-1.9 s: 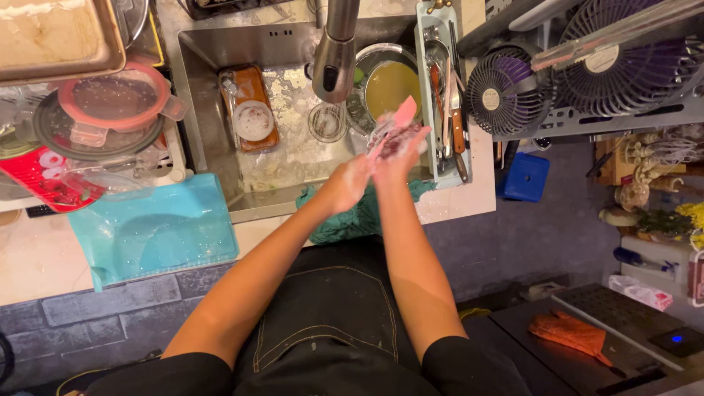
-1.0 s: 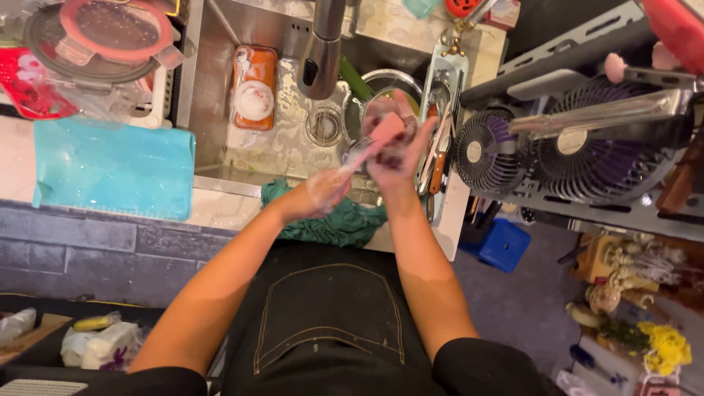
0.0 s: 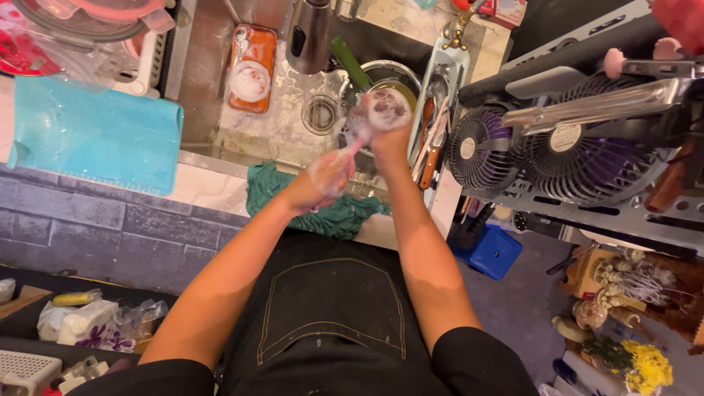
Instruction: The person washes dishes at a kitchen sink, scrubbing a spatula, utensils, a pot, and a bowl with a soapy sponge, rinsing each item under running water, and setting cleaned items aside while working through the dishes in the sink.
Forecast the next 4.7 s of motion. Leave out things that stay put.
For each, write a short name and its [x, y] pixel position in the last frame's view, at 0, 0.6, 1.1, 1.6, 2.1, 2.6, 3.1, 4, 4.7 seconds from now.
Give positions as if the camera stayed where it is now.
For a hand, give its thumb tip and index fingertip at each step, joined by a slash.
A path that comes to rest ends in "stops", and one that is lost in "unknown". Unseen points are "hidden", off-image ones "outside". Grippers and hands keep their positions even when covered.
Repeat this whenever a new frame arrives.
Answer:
pink silicone spatula: [357, 144] [362, 140] [361, 140] [338, 126] [282, 125] [247, 51] [234, 55] stops
dark red mesh scrubbing sponge: [383, 111] [396, 108] [401, 113] [384, 132] [336, 160] [415, 129] [429, 150] [381, 171] [359, 135]
metal spoon: hidden hidden hidden hidden hidden hidden hidden [342, 141] [315, 149]
left hand: [348, 156]/[351, 172] [347, 166]/[351, 177] [351, 162]/[349, 173] [317, 152]/[313, 165] [279, 141]/[288, 129] [252, 90]/[255, 71] [406, 181]/[402, 176] [315, 161]/[317, 165] [311, 161]/[315, 176]
right hand: [366, 109]/[375, 95] [411, 90]/[392, 76] [389, 95]/[389, 83] [402, 107]/[388, 110] [331, 140]/[335, 139] [417, 133]/[416, 125] [447, 143]/[431, 125] [393, 161]/[386, 148] [365, 113]/[363, 116]

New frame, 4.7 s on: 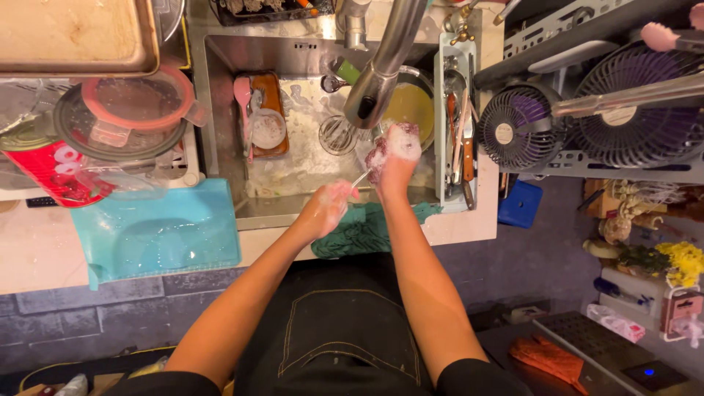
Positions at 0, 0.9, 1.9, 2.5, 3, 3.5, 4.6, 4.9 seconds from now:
dark red mesh scrubbing sponge: [392, 150] [389, 168] [405, 193] [379, 170] [402, 150] [395, 157] [299, 77] [292, 26]
metal spoon: [361, 178] hidden [251, 110] stops
dark wooden spoon: hidden hidden [330, 123] [331, 115] [375, 161] [366, 171] [296, 182] [312, 160]
left hand: [352, 187]/[358, 199] [276, 147]/[277, 140] [324, 152]/[323, 151] [326, 128]/[312, 131] [353, 187]/[359, 167] [348, 191]/[362, 167] [298, 209]/[295, 206] [314, 197]/[316, 192]
right hand: [392, 127]/[390, 130] [385, 153]/[386, 156] [422, 175]/[406, 180] [398, 152]/[383, 151] [412, 129]/[403, 133] [377, 145]/[381, 149] [298, 45]/[293, 42] [324, 58]/[308, 61]

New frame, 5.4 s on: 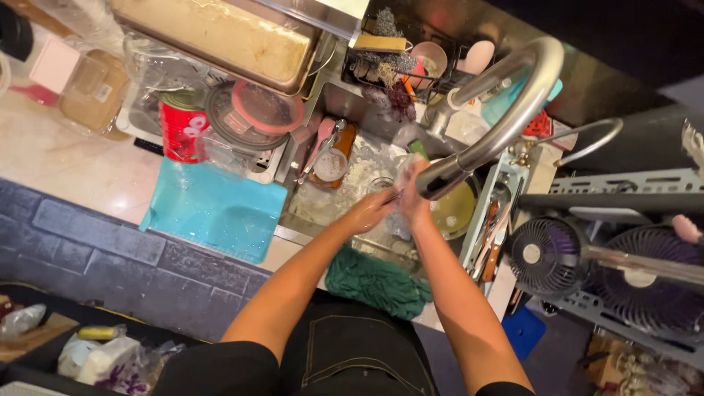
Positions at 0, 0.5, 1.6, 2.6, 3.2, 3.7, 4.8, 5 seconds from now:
dark wooden spoon: [394, 196] hidden [383, 184] hidden [396, 200] [405, 185] stops
left hand: [396, 204]/[397, 196] [448, 182]/[451, 170] [453, 182]/[463, 179] [408, 189]/[408, 188] [406, 190]/[398, 189] [409, 188]/[407, 180] [378, 173]/[379, 169] [404, 186]/[400, 184]
right hand: [421, 152]/[415, 167] [436, 187]/[418, 174] [410, 201]/[411, 185] [401, 197]/[427, 185] [393, 196]/[384, 202] [391, 188]/[381, 195] [391, 159]/[389, 161] [407, 181]/[402, 174]

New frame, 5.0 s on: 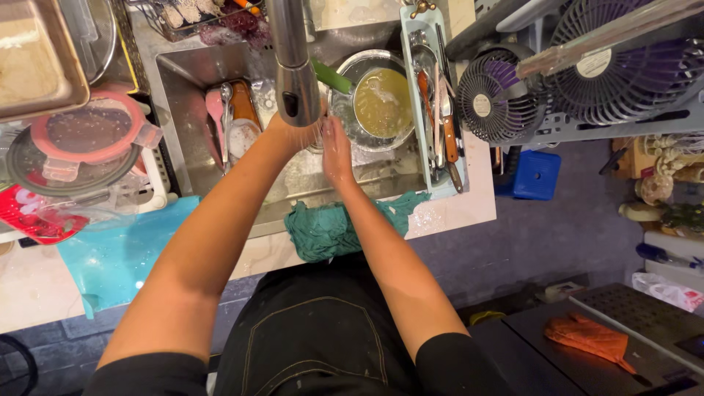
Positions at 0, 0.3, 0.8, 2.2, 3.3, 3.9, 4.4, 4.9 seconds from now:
dark wooden spoon: [327, 113] [318, 135] [306, 165] [335, 127] [331, 146] [303, 132] [278, 152] [300, 126]
left hand: [327, 114]/[324, 114] [295, 119]/[291, 113] [305, 127]/[299, 112] [341, 110]/[333, 119] [324, 134]/[321, 129] [295, 106]/[289, 103] [274, 137]/[263, 138] [306, 125]/[304, 118]
right hand: [321, 108]/[314, 103] [264, 84]/[260, 75] [241, 97]/[246, 115] [333, 135]/[328, 150] [333, 133]/[328, 163] [300, 107]/[299, 132] [269, 55]/[281, 81] [304, 118]/[308, 101]

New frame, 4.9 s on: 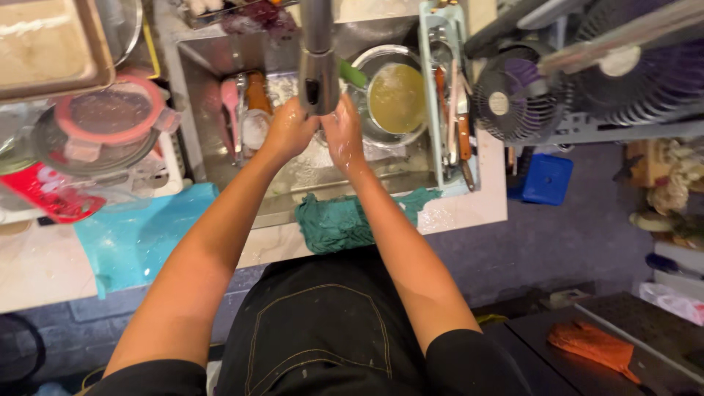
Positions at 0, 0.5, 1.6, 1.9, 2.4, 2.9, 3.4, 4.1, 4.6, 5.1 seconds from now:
dark wooden spoon: [316, 118] [352, 120] [344, 134] [364, 115] [457, 46] [447, 63] stops
small clear glass bowl: [255, 129] [255, 129] [255, 129] [255, 129] [255, 129] [255, 129] [256, 128] [322, 116] [338, 123] [335, 115]
left hand: [320, 118]/[318, 111] [356, 107]/[342, 90] [347, 112]/[331, 105] [348, 92]/[341, 84] [348, 101]/[333, 104] [331, 85]/[339, 79] [303, 134]/[289, 123] [302, 129]/[310, 126] [345, 125]/[335, 103] [333, 103]/[327, 83]
right hand: [319, 110]/[323, 94] [351, 138]/[351, 136] [342, 141]/[345, 138] [366, 131]/[371, 126] [465, 78]/[466, 71] [335, 114]/[326, 116] [323, 87]/[329, 105] [353, 89]/[346, 85] [357, 124]/[353, 125] [375, 125]/[371, 118]

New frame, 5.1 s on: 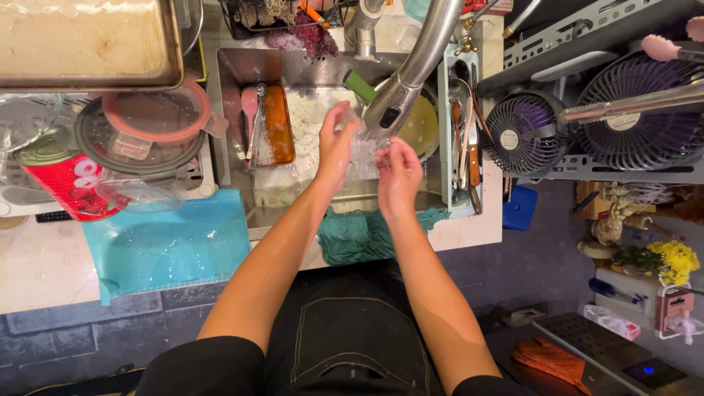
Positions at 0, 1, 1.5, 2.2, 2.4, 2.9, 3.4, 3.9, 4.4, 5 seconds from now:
small clear glass bowl: [361, 134] [362, 124] [358, 128] [366, 150] [381, 153] [370, 135] [359, 133] [349, 147] [339, 141] [344, 139]
left hand: [357, 123]/[351, 104] [367, 109]/[363, 86] [350, 97]/[355, 85] [342, 127]/[373, 121] [381, 127]/[400, 116] [389, 149]/[360, 92] [376, 161]/[341, 94] [349, 173]/[340, 132] [166, 150]/[154, 113] [337, 137]/[324, 119]
right hand: [395, 147]/[391, 140] [359, 111]/[362, 95] [359, 129]/[356, 105] [403, 117]/[391, 141] [348, 171]/[348, 151] [340, 189]/[336, 169] [335, 143]/[327, 117] [344, 123]/[337, 110] [347, 122]/[339, 117] [362, 138]/[356, 131]

